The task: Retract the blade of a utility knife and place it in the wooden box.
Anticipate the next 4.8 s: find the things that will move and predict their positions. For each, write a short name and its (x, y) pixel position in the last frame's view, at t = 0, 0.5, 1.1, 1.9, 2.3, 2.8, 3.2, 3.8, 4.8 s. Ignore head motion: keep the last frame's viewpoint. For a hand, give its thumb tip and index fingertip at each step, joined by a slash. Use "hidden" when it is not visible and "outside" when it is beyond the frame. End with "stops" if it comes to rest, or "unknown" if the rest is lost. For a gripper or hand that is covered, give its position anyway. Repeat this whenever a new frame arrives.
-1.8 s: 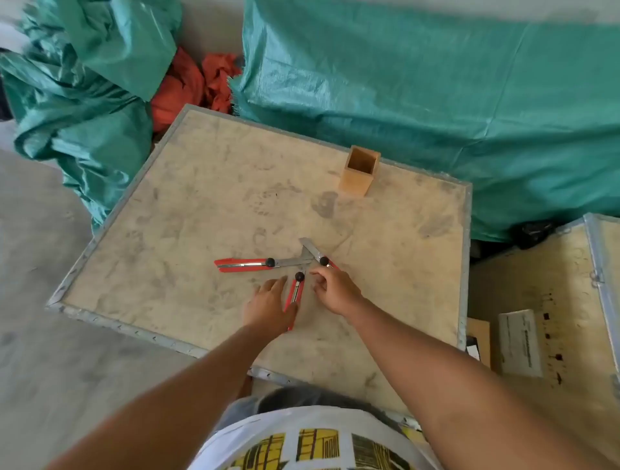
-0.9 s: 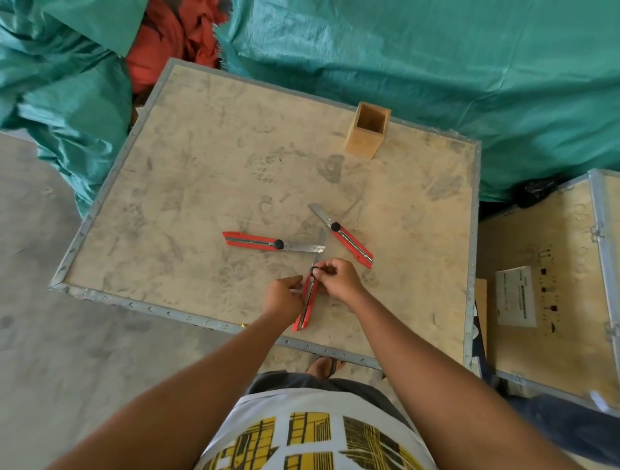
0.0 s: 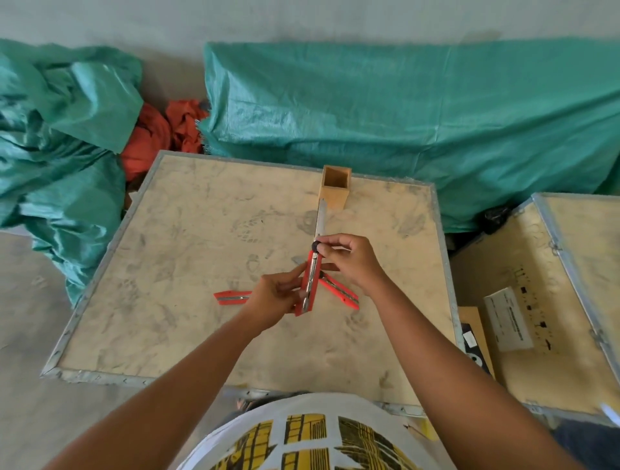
red utility knife: (311, 276) (317, 247) (321, 229) (326, 222) (326, 221) (330, 215) (338, 202) (349, 154) (344, 174)
left hand: (304, 295)/(310, 266) (312, 263)/(315, 232) (314, 255)/(317, 218) (320, 258)/(320, 216) (321, 259)/(322, 215) (323, 257)/(325, 212) (329, 238)/(333, 199) (339, 179)/(333, 149) (334, 190)/(326, 163)
right hand: (321, 250)/(317, 243) (323, 234)/(320, 226) (324, 240)/(319, 231) (325, 240)/(323, 229) (322, 242)/(323, 231) (322, 239)/(330, 233) (341, 204)/(337, 192) (353, 155)/(352, 145) (352, 186)/(350, 178)

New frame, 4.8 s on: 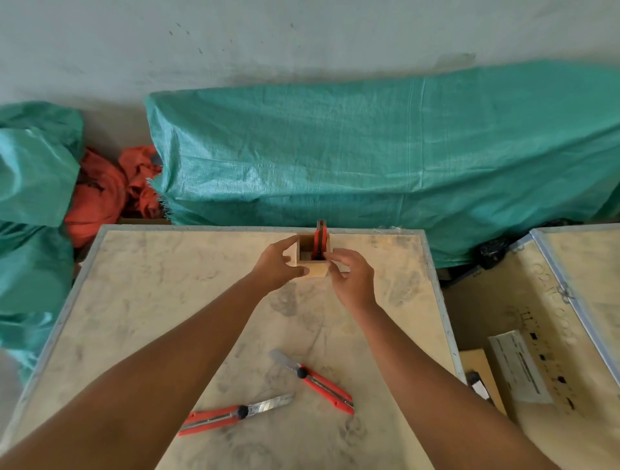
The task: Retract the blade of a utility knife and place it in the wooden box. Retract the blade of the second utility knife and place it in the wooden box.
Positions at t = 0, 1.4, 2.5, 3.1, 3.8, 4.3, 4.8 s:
red utility knife: (213, 419) (218, 441) (283, 382) (295, 368) (300, 356) (305, 354) (307, 348)
left hand: (309, 271)/(297, 235) (201, 445)/(226, 425) (270, 403)/(275, 352) (283, 400)/(284, 341) (289, 390)/(292, 330) (293, 390)/(300, 331) (292, 387)/(299, 326)
right hand: (331, 264)/(327, 254) (242, 422)/(243, 408) (290, 376)/(282, 355) (299, 378)/(289, 361) (296, 390)/(296, 373) (298, 390)/(300, 369) (298, 384)/(300, 366)

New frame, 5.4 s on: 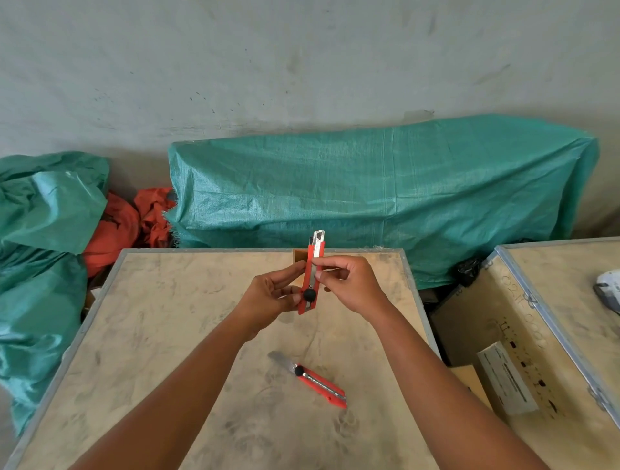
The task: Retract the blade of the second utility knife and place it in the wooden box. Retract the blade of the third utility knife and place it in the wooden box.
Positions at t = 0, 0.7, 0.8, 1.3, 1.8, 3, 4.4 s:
red utility knife: (313, 273) (305, 246) (303, 249) (301, 255) stops
red utility knife: (321, 386) (321, 386) (321, 386) (321, 386) (321, 386) (320, 380) (255, 327)
left hand: (298, 301)/(305, 264) (305, 274)/(289, 244) (303, 276)/(291, 247) (301, 276)/(292, 249) (298, 291)/(285, 271) (329, 401)/(313, 373) (247, 351)/(250, 326)
right hand: (318, 274)/(313, 258) (310, 246)/(306, 238) (309, 250)/(303, 242) (312, 256)/(306, 245) (318, 279)/(314, 270) (309, 366)/(301, 360) (259, 353)/(252, 340)

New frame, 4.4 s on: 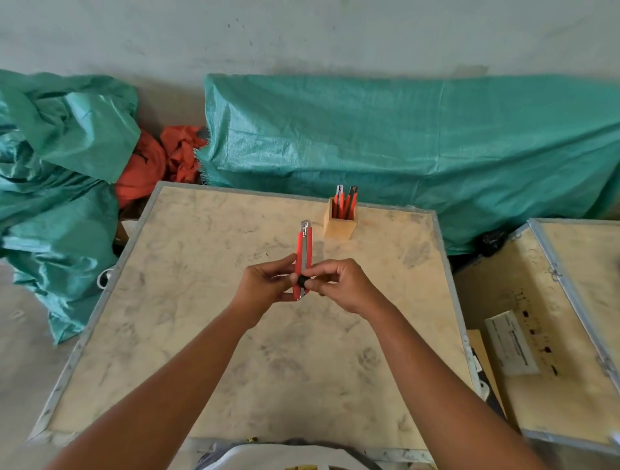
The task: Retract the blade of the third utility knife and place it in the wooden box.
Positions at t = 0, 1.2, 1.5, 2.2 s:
red utility knife: (303, 260) (328, 248) (339, 234) (360, 185)
left hand: (296, 280)/(298, 258) (319, 272)/(323, 244) (328, 258)/(337, 230) (347, 203)/(351, 183)
right hand: (307, 283)/(301, 271) (327, 270)/(328, 260) (347, 239)/(342, 225) (365, 190)/(361, 179)

